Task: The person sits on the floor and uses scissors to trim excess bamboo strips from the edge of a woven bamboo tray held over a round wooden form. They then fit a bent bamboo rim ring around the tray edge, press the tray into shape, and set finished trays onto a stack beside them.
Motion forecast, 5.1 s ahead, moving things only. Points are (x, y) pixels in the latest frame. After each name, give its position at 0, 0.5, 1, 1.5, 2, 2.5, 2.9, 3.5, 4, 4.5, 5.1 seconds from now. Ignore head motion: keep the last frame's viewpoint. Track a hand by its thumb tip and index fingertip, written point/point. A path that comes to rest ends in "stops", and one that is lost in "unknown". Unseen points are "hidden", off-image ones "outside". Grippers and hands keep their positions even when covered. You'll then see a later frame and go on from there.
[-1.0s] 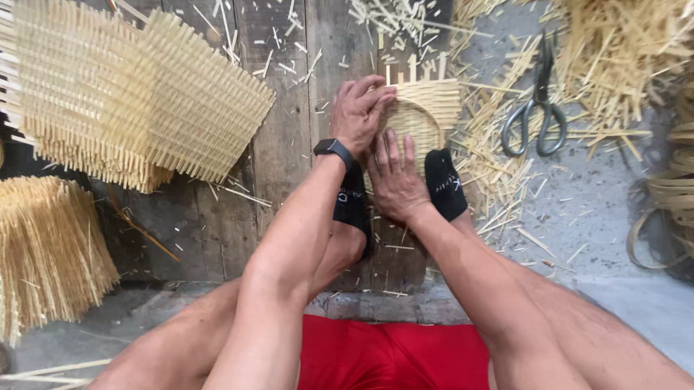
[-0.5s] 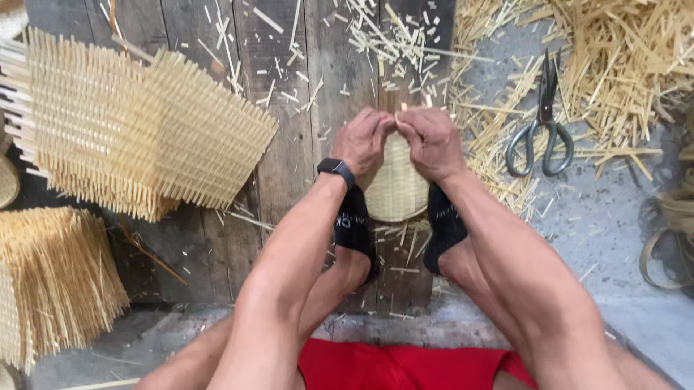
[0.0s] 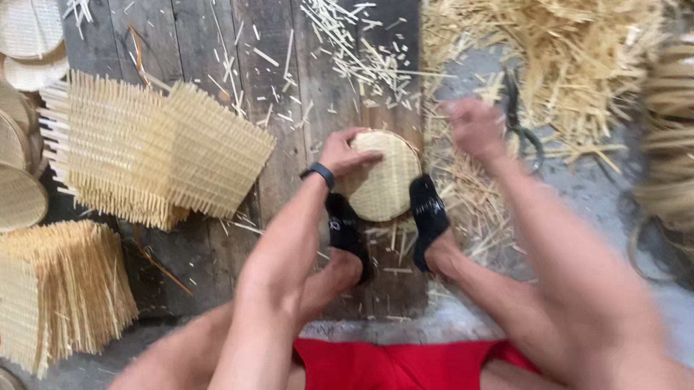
round woven bamboo tray on wooden form: (378, 175) (387, 162) (384, 155) (385, 165) (386, 170) (385, 170) (397, 163) (395, 168) (392, 170) stops
large metal scissors: (514, 121) (514, 121) (520, 148) (454, 200) (463, 164) (468, 173) (455, 172) (457, 166) (443, 160) stops
left hand: (377, 143)/(372, 130) (376, 218)/(386, 194) (410, 168)/(379, 126) (403, 187)/(375, 140) (393, 195)/(399, 153) (398, 192)/(386, 144) (420, 177)/(386, 141) (411, 189)/(396, 143) (394, 197)/(406, 150) (402, 193)/(387, 144) (410, 194)/(379, 147)
right hand: (449, 106)/(448, 120) (515, 161)/(526, 146) (496, 183)/(499, 175) (435, 188)/(437, 200) (443, 186)/(452, 190) (449, 197)/(466, 201) (465, 187)/(480, 179) (465, 174)/(481, 166) (456, 173)/(477, 164) (460, 169)/(474, 163) (461, 164)/(477, 163)

